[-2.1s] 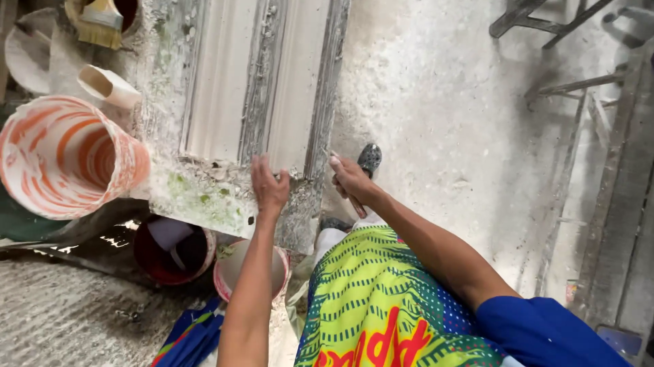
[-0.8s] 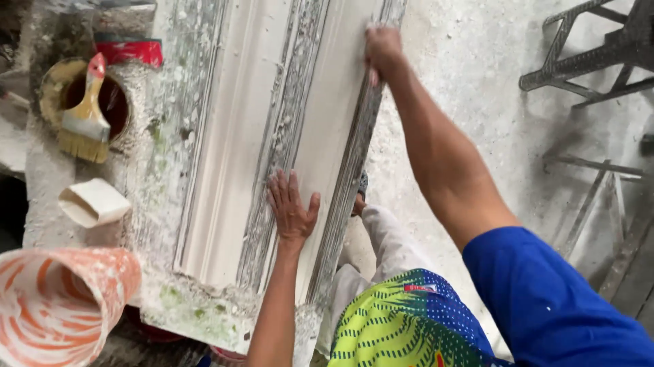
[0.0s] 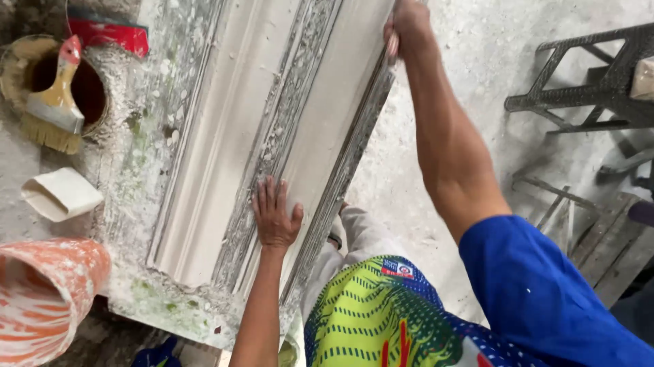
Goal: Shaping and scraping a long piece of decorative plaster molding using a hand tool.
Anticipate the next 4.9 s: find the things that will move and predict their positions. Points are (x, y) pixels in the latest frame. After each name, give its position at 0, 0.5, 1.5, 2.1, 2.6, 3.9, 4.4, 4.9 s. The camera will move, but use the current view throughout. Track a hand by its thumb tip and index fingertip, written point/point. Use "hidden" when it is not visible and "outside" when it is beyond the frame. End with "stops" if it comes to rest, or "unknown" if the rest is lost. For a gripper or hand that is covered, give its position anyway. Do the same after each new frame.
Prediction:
putty knife with reddish handle: (394, 31) (365, 99) outside outside (361, 99) outside outside outside
left hand: (299, 205)/(282, 182) (295, 210)/(280, 187) (341, 78)/(320, 47) (346, 49)/(330, 22) (343, 50)/(328, 23) outside outside outside
right hand: (398, 9)/(393, 14) (365, 76)/(368, 85) outside outside (354, 53)/(360, 68) outside outside outside

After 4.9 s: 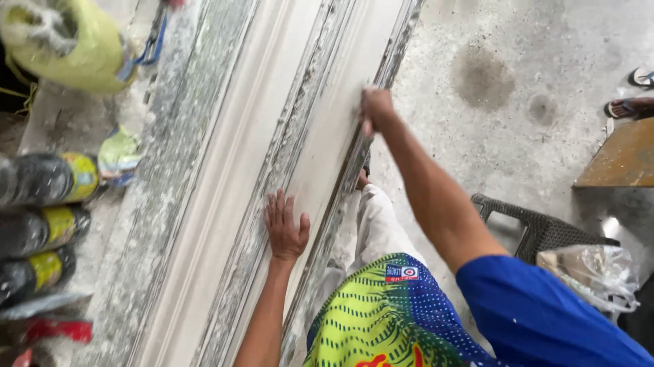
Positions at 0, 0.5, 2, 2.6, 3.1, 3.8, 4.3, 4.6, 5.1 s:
putty knife with reddish handle: (367, 112) (393, 46) (393, 48) outside (409, 9) outside outside outside outside
left hand: (307, 210)/(294, 191) (349, 97)/(338, 79) (372, 50)/(351, 35) (385, 20)/(366, 3) (385, 20)/(366, 3) (384, 19)/(368, 2) (383, 13)/outside (381, 15)/(363, 0) (442, 48)/(421, 56)
right hand: (363, 91)/(362, 101) (397, 14)/(393, 23) (400, 1)/(407, 4) outside outside outside outside outside outside

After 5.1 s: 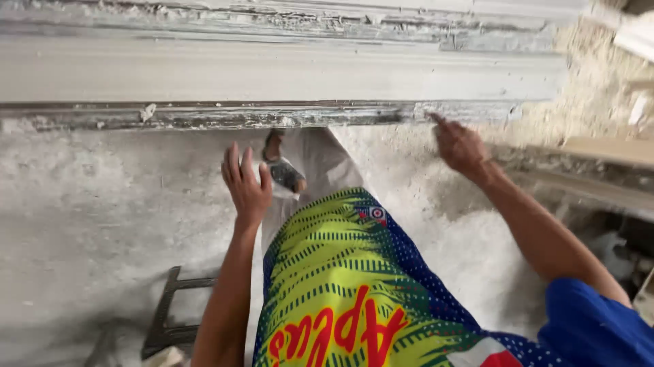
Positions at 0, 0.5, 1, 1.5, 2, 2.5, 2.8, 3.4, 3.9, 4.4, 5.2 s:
putty knife with reddish handle: (450, 133) (432, 105) (380, 107) (178, 110) outside outside outside outside outside (198, 145) (394, 151)
left hand: (266, 167)/(251, 149) (280, 196)/(261, 188) (295, 151)/(270, 141) (194, 134)/(154, 123) outside outside outside outside outside (90, 195)/(51, 181) (278, 131)/(256, 115)
right hand: (434, 134)/(429, 122) (418, 116)/(428, 112) (368, 124)/(360, 117) (149, 133)/(161, 123) outside outside outside outside outside (161, 121)/(179, 134) (389, 152)/(379, 141)

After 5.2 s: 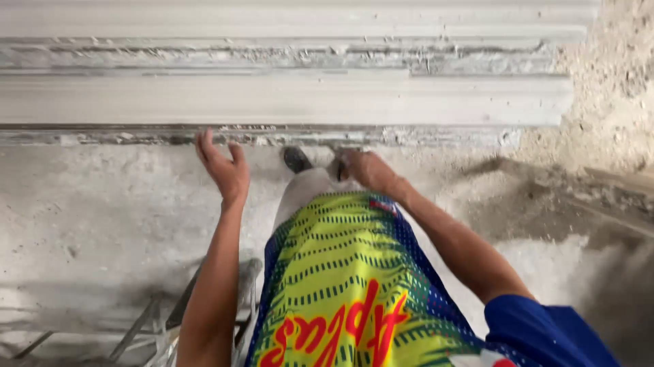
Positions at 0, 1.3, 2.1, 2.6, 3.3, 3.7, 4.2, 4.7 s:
putty knife with reddish handle: (353, 165) (380, 142) (472, 156) (454, 155) (447, 184) (441, 157) (420, 162) (446, 223)
left hand: (233, 144)/(210, 130) (208, 128)/(185, 112) (285, 113)/(275, 91) (308, 106)/(302, 83) (314, 109)/(311, 84) (326, 109)/(328, 84) (311, 114)/(303, 82) (327, 122)/(309, 79)
right hand: (345, 166)/(339, 155) (374, 143)/(382, 147) (461, 151)/(465, 148) (450, 150)/(451, 151) (457, 170)/(449, 178) (440, 157)/(446, 139) (428, 161)/(427, 149) (454, 217)/(462, 219)

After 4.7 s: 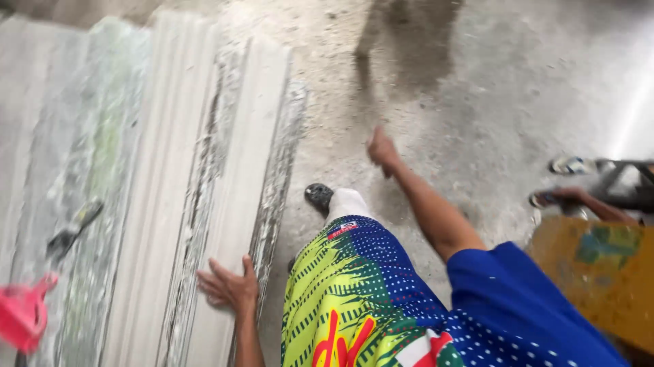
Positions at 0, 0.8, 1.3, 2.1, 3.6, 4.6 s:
putty knife with reddish handle: (378, 148) (403, 249) (405, 243) (316, 219) (302, 206) (306, 198)
left hand: (244, 256)/(208, 261) (256, 250)/(213, 244) (284, 262)/(259, 252) (240, 243)/(211, 243) (236, 260)/(206, 263) (234, 262)/(209, 264)
right hand: (370, 142)/(378, 130) (400, 244)/(405, 237) (401, 245)/(405, 238) (314, 228)/(309, 222) (291, 200)/(292, 199) (293, 197)/(288, 187)

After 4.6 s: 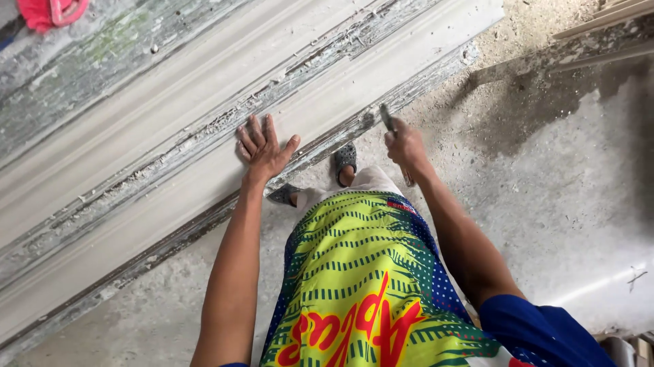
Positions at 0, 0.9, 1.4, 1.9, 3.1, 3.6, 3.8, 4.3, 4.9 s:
putty knife with reddish handle: (396, 143) (416, 119) (468, 96) (442, 97) (441, 89) (399, 48) outside (355, 45) (462, 6)
left hand: (298, 136)/(266, 117) (295, 137)/(265, 117) (295, 137)/(262, 118) (290, 136)/(258, 120) (285, 117)/(259, 102) (286, 106)/(258, 99) (287, 107)/(258, 100) (287, 105)/(257, 99) (285, 113)/(260, 108)
right hand: (390, 132)/(389, 121) (414, 117)/(405, 101) (469, 94)/(467, 85) (445, 94)/(439, 94) (432, 87)/(430, 90) (392, 51)/(387, 48) outside (358, 53)/(339, 42) outside

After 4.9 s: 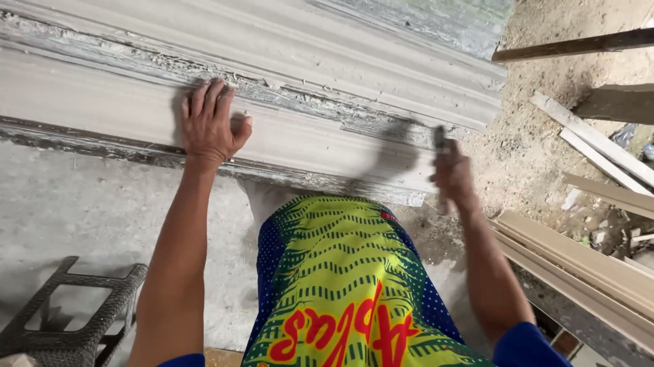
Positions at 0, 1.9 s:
putty knife with reddish handle: (441, 166) (400, 127)
left hand: (253, 115)/(234, 87) (248, 131)/(230, 79)
right hand: (441, 150)/(442, 149) (410, 119)/(417, 125)

